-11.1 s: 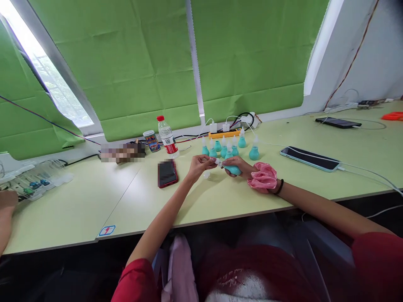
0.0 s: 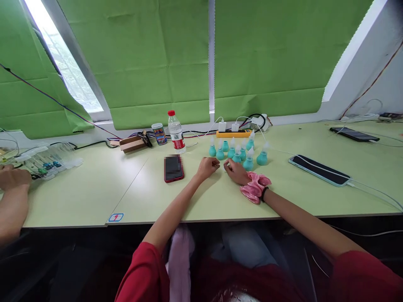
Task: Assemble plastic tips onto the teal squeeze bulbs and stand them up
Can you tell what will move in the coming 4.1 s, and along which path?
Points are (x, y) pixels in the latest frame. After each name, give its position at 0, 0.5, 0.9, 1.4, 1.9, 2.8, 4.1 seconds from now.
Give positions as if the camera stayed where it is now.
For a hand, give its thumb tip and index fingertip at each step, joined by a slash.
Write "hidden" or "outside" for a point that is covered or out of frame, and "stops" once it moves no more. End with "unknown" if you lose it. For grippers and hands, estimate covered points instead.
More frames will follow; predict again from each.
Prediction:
left hand: (219, 166)/(218, 163) (214, 166)/(213, 163) (215, 165)/(214, 162) (214, 161)/(212, 159) (210, 159)/(208, 158) (214, 170)/(213, 168) (212, 173)/(214, 170)
right hand: (222, 166)/(224, 166) (223, 165)/(224, 165) (222, 166)/(223, 167) (216, 172)/(216, 164) (212, 173)/(210, 171) (213, 172)/(213, 165) (211, 171)/(214, 171)

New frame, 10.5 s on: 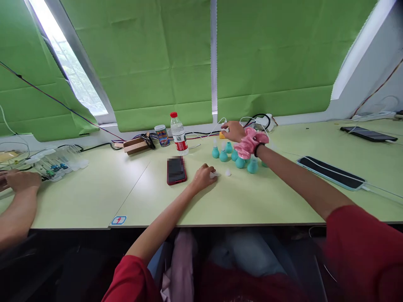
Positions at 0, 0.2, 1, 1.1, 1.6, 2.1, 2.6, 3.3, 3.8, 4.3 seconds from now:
teal squeeze bulb: (229, 148) (229, 148) (219, 156) (221, 173) (222, 195) (237, 199) (231, 186) (233, 189) stops
clear plastic connector tube: (213, 174) (211, 174) (199, 163) (200, 163) (215, 163) (212, 169) (211, 167) (215, 175) stops
left hand: (217, 175)/(215, 173) (215, 176)/(213, 173) (205, 162)/(202, 158) (205, 161)/(201, 155) (217, 163)/(213, 161) (212, 172)/(208, 173) (210, 170)/(212, 165) (216, 176)/(218, 176) (214, 179)/(218, 175) (216, 177)/(219, 173)

